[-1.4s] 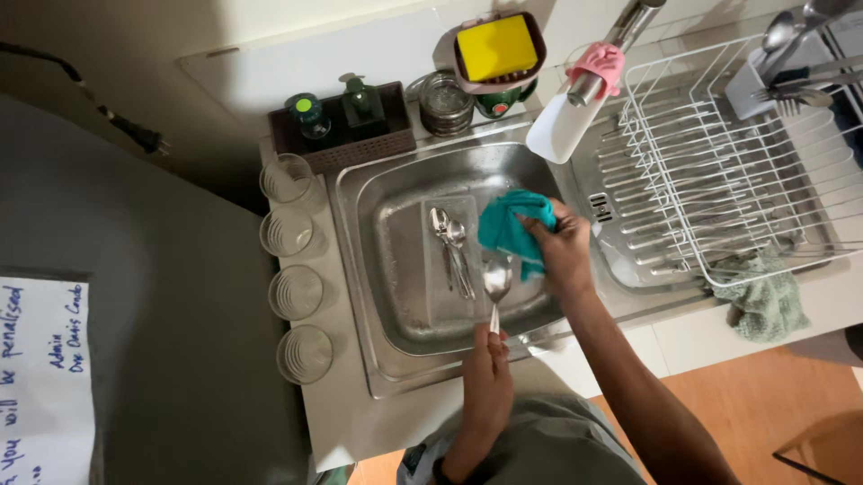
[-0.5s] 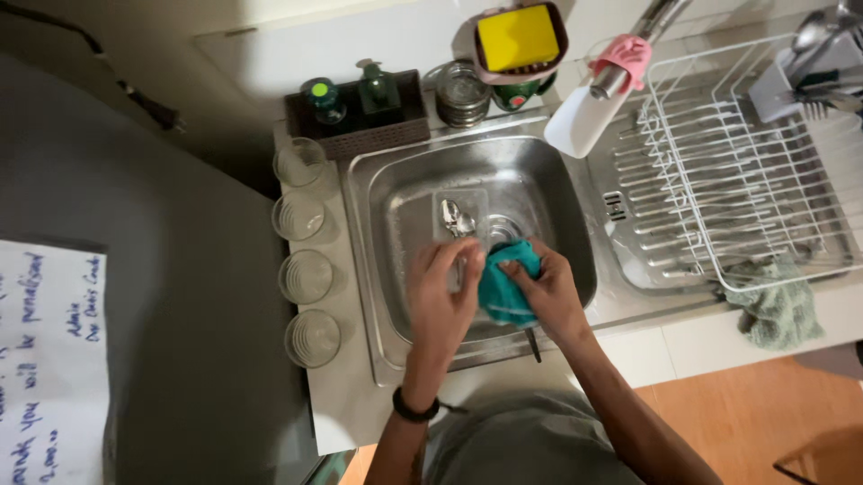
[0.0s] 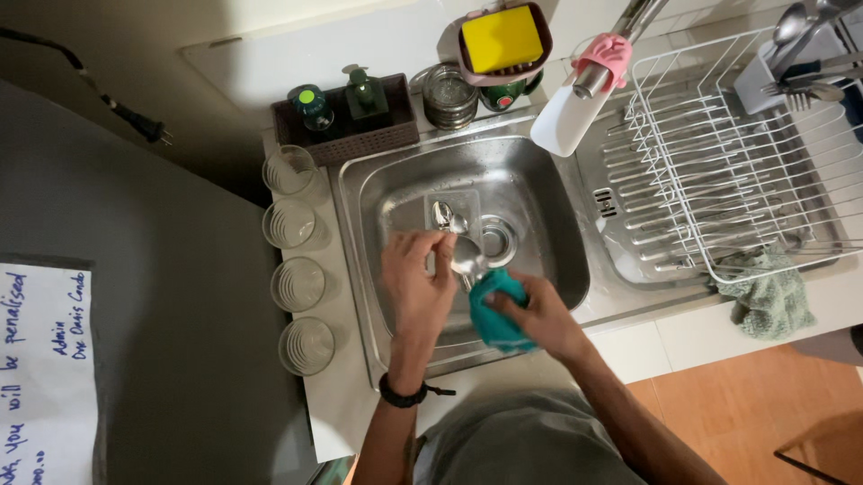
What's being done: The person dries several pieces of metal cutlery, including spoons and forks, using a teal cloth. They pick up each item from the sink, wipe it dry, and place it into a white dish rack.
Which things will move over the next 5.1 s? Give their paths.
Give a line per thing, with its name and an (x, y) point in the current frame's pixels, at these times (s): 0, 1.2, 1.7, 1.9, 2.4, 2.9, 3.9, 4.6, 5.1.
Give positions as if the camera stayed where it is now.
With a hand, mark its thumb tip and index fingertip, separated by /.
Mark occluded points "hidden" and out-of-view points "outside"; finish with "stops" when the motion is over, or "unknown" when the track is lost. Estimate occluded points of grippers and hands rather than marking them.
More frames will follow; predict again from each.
teal cloth: (499, 311) (499, 337) (504, 342) (506, 353) (515, 244) (510, 248) outside outside outside
metal spoon: (481, 286) (463, 259) (465, 255) (437, 251) (483, 264) (496, 271) outside (857, 30) (832, 56)
left hand: (452, 242)/(453, 250) (463, 254)/(475, 254) (463, 249)/(476, 257) (438, 254)/(448, 250) (486, 280)/(496, 288) (503, 295)/(504, 312) (492, 352)/(498, 341) (479, 366)/(481, 355) (484, 364)/(489, 354)
right hand: (479, 302)/(491, 310) (494, 314)/(504, 335) (494, 326)/(504, 344) (501, 341)/(511, 355) (538, 223)/(521, 235) (498, 252)/(506, 253) outside outside outside

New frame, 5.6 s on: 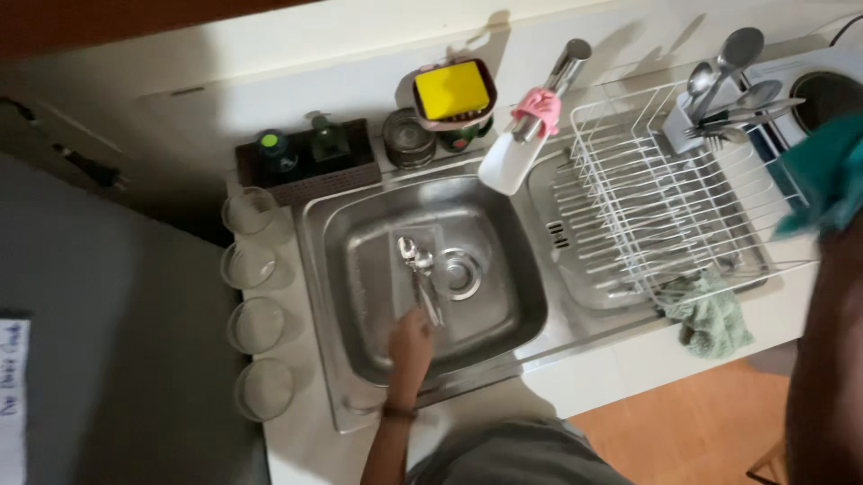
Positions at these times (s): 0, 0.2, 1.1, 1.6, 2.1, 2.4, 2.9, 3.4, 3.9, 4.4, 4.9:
teal cloth: (823, 175) (704, 305) (550, 358) (482, 268) (501, 292) (492, 295) (425, 299) (438, 309) (438, 344) (450, 333) (444, 353)
metal spoon: hidden hidden (412, 285) (429, 291) (442, 295) (452, 304) (425, 292) (432, 302) (412, 313) (431, 309) (399, 293)
left hand: (431, 330)/(429, 332) (433, 305)/(431, 311) (413, 313)/(422, 312) (428, 335)/(444, 334) (436, 339)/(453, 341) (444, 344)/(460, 348) (421, 345)/(435, 340) (408, 299)/(406, 292) (389, 298)/(399, 294) (430, 309)/(438, 309) (398, 297)/(415, 296)
right hand: outside/(823, 190) (738, 291)/(729, 305) (571, 329)/(559, 352) (533, 270)/(502, 266) (518, 300)/(496, 312) (495, 317)/(486, 333) (411, 302)/(424, 310) (421, 313)/(436, 334) (422, 343)/(435, 363) (431, 332)/(447, 352) (431, 351)/(443, 366)

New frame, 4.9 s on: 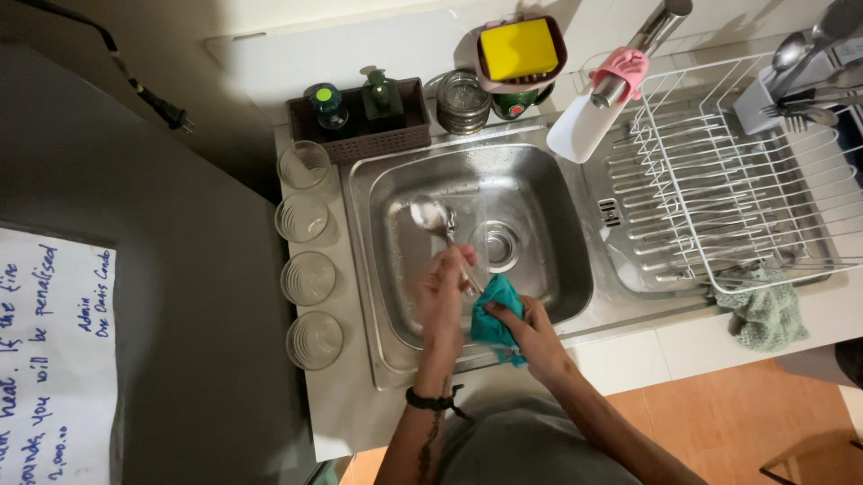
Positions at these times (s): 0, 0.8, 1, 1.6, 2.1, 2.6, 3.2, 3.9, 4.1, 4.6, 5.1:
teal cloth: (496, 315) (531, 276) (530, 271) (487, 297) (498, 298) (512, 297) (504, 304) (513, 296) (503, 275) (498, 270) (526, 252)
metal spoon: (454, 252) (465, 259) (466, 267) (480, 324) (486, 327) (484, 326) (482, 325) (486, 315) (484, 302) (489, 300) (491, 280)
left hand: (455, 256)/(471, 256) (464, 284)/(482, 290) (469, 292)/(485, 298) (485, 323)/(491, 345) (492, 334)/(490, 354) (492, 323)/(497, 340) (481, 337)/(482, 350) (480, 329)/(481, 344) (484, 314)/(492, 320) (493, 313)/(501, 325) (493, 303)/(503, 309)
right hand: (483, 312)/(495, 328) (555, 278)/(535, 301) (550, 291)/(535, 319) (481, 295)/(481, 301) (487, 304)/(494, 302) (500, 303)/(506, 296) (495, 320)/(493, 312) (502, 308)/(503, 300) (503, 274)/(514, 271) (492, 270)/(493, 270) (540, 250)/(531, 252)

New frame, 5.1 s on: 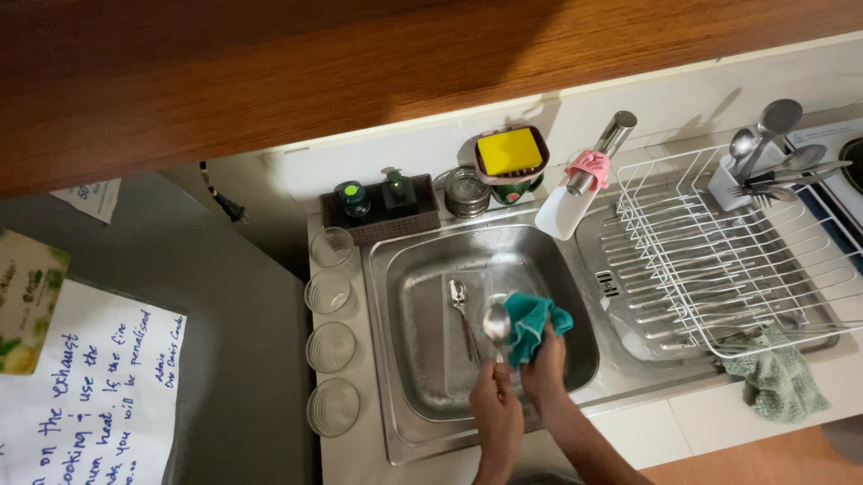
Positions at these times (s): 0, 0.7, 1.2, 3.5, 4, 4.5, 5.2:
teal cloth: (533, 325) (524, 336) (526, 376) (801, 147) (825, 137) (801, 307) (647, 424)
metal spoon: (499, 350) (509, 337) (486, 362) (757, 172) hidden hidden hidden
left hand: (502, 374)/(512, 380) (494, 380)/(496, 383) (446, 341)/(449, 339) unknown
right hand: (545, 322)/(538, 324) (506, 345)/(511, 350) (509, 389)/(510, 391) (780, 151)/(799, 155) (801, 142)/(832, 141) (824, 349)/(819, 306) (692, 431)/(654, 406)

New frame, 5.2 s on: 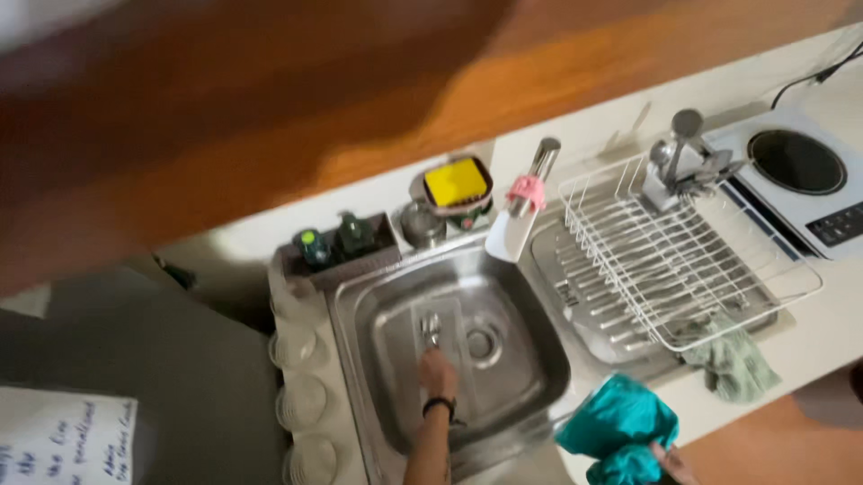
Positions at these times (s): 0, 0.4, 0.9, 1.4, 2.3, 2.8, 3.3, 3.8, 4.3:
teal cloth: (620, 428) (625, 413) (547, 371) (442, 345) (449, 366) (450, 382) (458, 381) (471, 411) (478, 415)
metal spoon: (433, 344) (438, 345) (434, 357) (444, 326) (445, 357) (446, 362) (458, 367) (435, 354) (432, 348)
left hand: (439, 362)/(439, 363) (449, 371)/(439, 365) (448, 385)/(455, 376) (453, 387)/(457, 367) (394, 373)/(405, 350) (425, 349)/(422, 344) (429, 343)/(433, 348) (409, 339)/(412, 340) (435, 347)/(458, 359)
right hand: (660, 428)/(624, 409) (670, 444)/(665, 441) (558, 397)/(543, 393) (444, 338)/(439, 345) (437, 346)/(450, 370) (438, 363)/(454, 389) (447, 359)/(458, 388) (464, 386)/(460, 406) (470, 388)/(470, 412)

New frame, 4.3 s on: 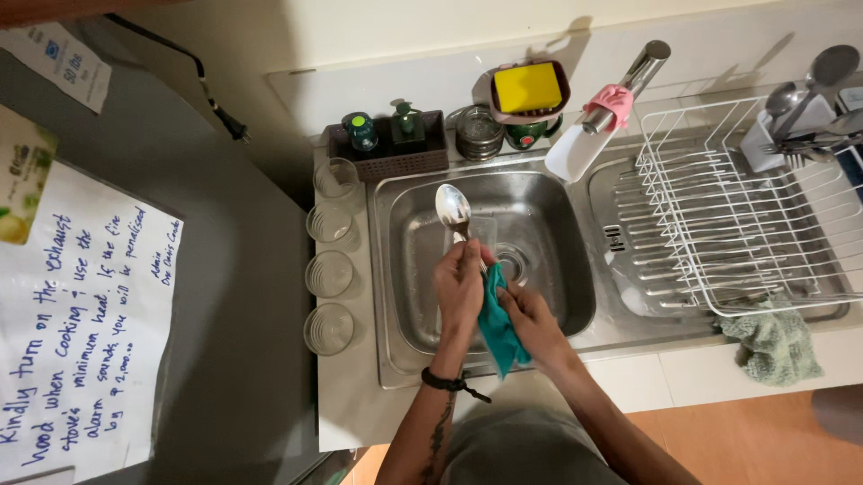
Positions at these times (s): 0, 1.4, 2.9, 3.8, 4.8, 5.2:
teal cloth: (500, 323) (547, 276) (518, 253) (483, 252) (504, 300) (500, 295)
metal spoon: (471, 248) (466, 266) (500, 292) (483, 288) (502, 301) (493, 290)
left hand: (474, 247)/(494, 265) (471, 273)/(485, 298) (493, 313)/(506, 328) (487, 303)/(506, 306) (456, 248)/(462, 253) (451, 237)/(456, 243)
right hand: (498, 297)/(493, 319) (506, 309)/(505, 302) (501, 257)/(504, 261) (479, 244)/(482, 264) (495, 306)/(503, 323) (488, 299)/(492, 319)

